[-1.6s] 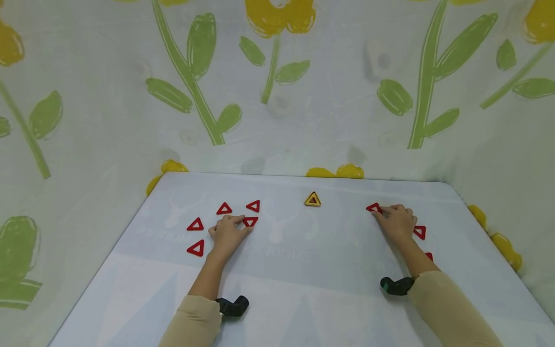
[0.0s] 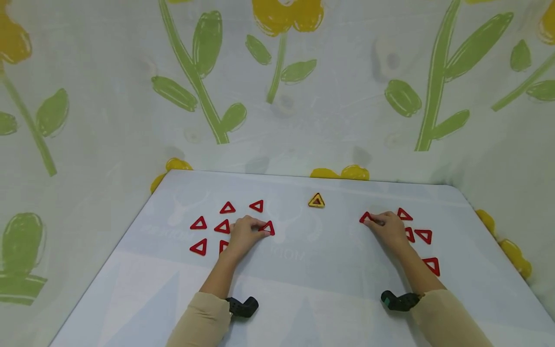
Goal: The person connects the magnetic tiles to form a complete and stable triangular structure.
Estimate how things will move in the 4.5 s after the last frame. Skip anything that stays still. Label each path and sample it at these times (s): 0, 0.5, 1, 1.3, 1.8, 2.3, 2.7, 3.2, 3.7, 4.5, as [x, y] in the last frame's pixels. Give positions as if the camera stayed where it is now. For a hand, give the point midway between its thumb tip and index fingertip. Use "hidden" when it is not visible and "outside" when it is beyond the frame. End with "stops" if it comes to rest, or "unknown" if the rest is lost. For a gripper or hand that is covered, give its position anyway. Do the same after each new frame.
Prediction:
red and yellow triangular magnetic tile: [269, 228] [274, 229] [281, 231] [284, 233] [289, 235] [296, 236] [302, 240] [308, 245] stops
red and yellow triangular magnetic tile: [366, 219] [362, 223] [356, 228] [351, 231] [341, 236] [334, 240] [330, 241] [325, 245] stops
left hand: [266, 230] [272, 232] [278, 234] [282, 235] [287, 236] [294, 238] [300, 241] [306, 245] [308, 246] [289, 251]
right hand: [368, 220] [364, 224] [358, 228] [353, 232] [342, 237] [335, 240] [329, 243] [325, 246] stops

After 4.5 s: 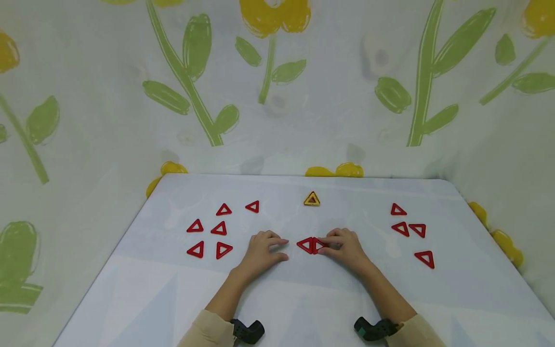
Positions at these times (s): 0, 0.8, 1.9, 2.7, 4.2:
red and yellow triangular magnetic tile: [253, 207] [254, 207] [254, 206] [267, 213] [292, 227]
left hand: [286, 250] [252, 209] [250, 207] [263, 214] [288, 229]

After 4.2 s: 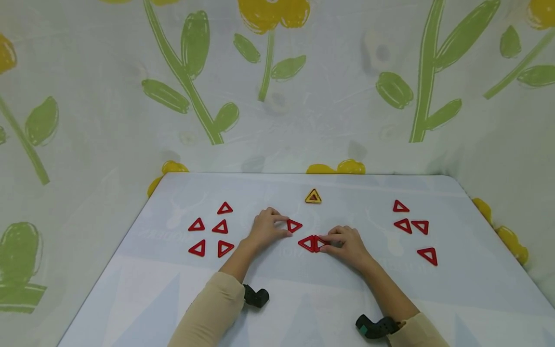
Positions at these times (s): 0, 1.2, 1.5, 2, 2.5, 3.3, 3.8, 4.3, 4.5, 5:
red and yellow triangular magnetic tile: [293, 226] [302, 233] stops
red and yellow triangular magnetic tile: [225, 248] [225, 248] [225, 248] [225, 248] [224, 248] [224, 248] [225, 247] [231, 248] [235, 249] [243, 251]
left hand: [289, 227] [296, 234] [292, 237] [278, 242] [249, 242] [218, 247] [222, 249] [228, 251] [232, 251] [241, 254]

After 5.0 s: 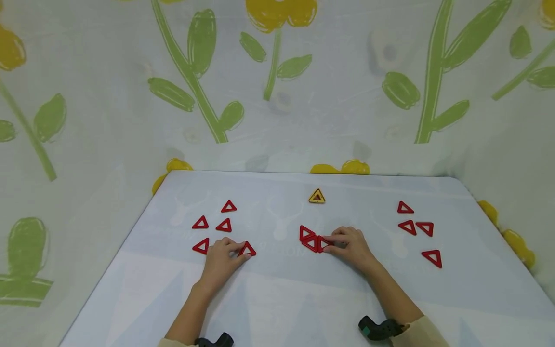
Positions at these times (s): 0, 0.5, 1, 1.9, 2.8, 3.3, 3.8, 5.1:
red and yellow triangular magnetic tile: [306, 233] [306, 233] [306, 233] [306, 233] [306, 233] [306, 233] [306, 236] [299, 243]
red and yellow triangular magnetic tile: [247, 250] [259, 253] [270, 254] [287, 257] [302, 254] [304, 253] [307, 255] [312, 260]
left hand: [244, 252] [257, 254] [269, 255] [286, 257] [302, 255] [304, 253] [299, 246] [294, 246]

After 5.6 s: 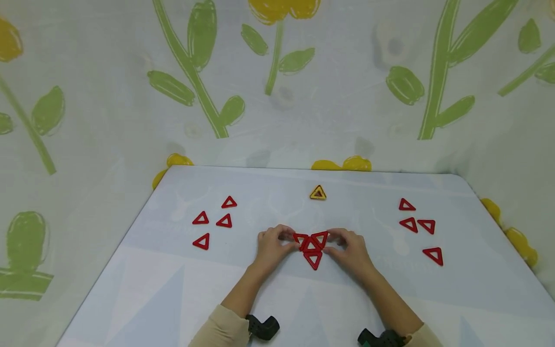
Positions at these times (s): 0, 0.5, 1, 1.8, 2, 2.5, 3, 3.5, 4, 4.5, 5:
red and yellow triangular magnetic tile: [320, 239] [319, 241] [317, 242] [314, 244] [316, 244] [316, 246] [313, 245] stops
red and yellow triangular magnetic tile: [301, 240] [303, 242] [306, 243] [307, 244] [306, 244] [308, 249] stops
red and yellow triangular magnetic tile: [313, 258] [312, 260] [313, 260] [312, 260] [312, 260] [320, 259] [324, 253] [323, 249] [323, 249] [321, 248] [317, 248]
left hand: [296, 239] [300, 243] [302, 244] [306, 246] [301, 242] [305, 249] stops
right hand: [324, 241] [322, 240] [319, 245] [314, 248] [314, 249] [313, 257] [320, 252] [325, 252] [327, 252] [323, 249] [317, 251]

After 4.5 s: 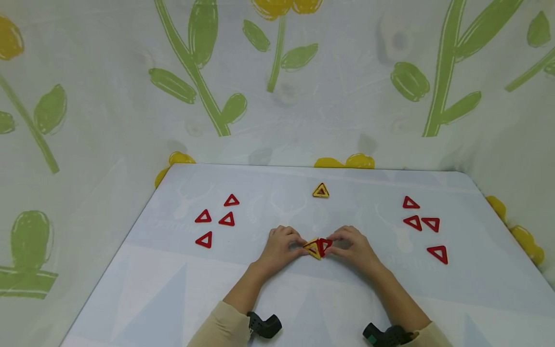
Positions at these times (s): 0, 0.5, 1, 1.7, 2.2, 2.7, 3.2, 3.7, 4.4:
red and yellow triangular magnetic tile: [316, 251] [316, 251] [316, 250] [317, 238] [318, 229] [321, 220] [322, 212] [322, 206] [322, 207]
red and yellow triangular magnetic tile: [312, 244] [313, 244] [313, 243] [313, 233] [316, 224] [318, 215] [319, 207] stops
red and yellow triangular magnetic tile: [312, 250] [313, 250] [314, 249] [316, 238] [318, 228] [321, 219] [322, 211] [322, 205] [322, 206]
red and yellow triangular magnetic tile: [324, 247] [320, 247] [320, 246] [320, 234] [322, 225] [324, 216] [325, 208] stops
left hand: [305, 250] [306, 251] [306, 250] [308, 239] [311, 230] [313, 220] [314, 212] [314, 207] [311, 212]
right hand: [326, 248] [320, 249] [319, 249] [322, 241] [324, 233] [325, 223] [327, 215] [328, 210] [331, 216]

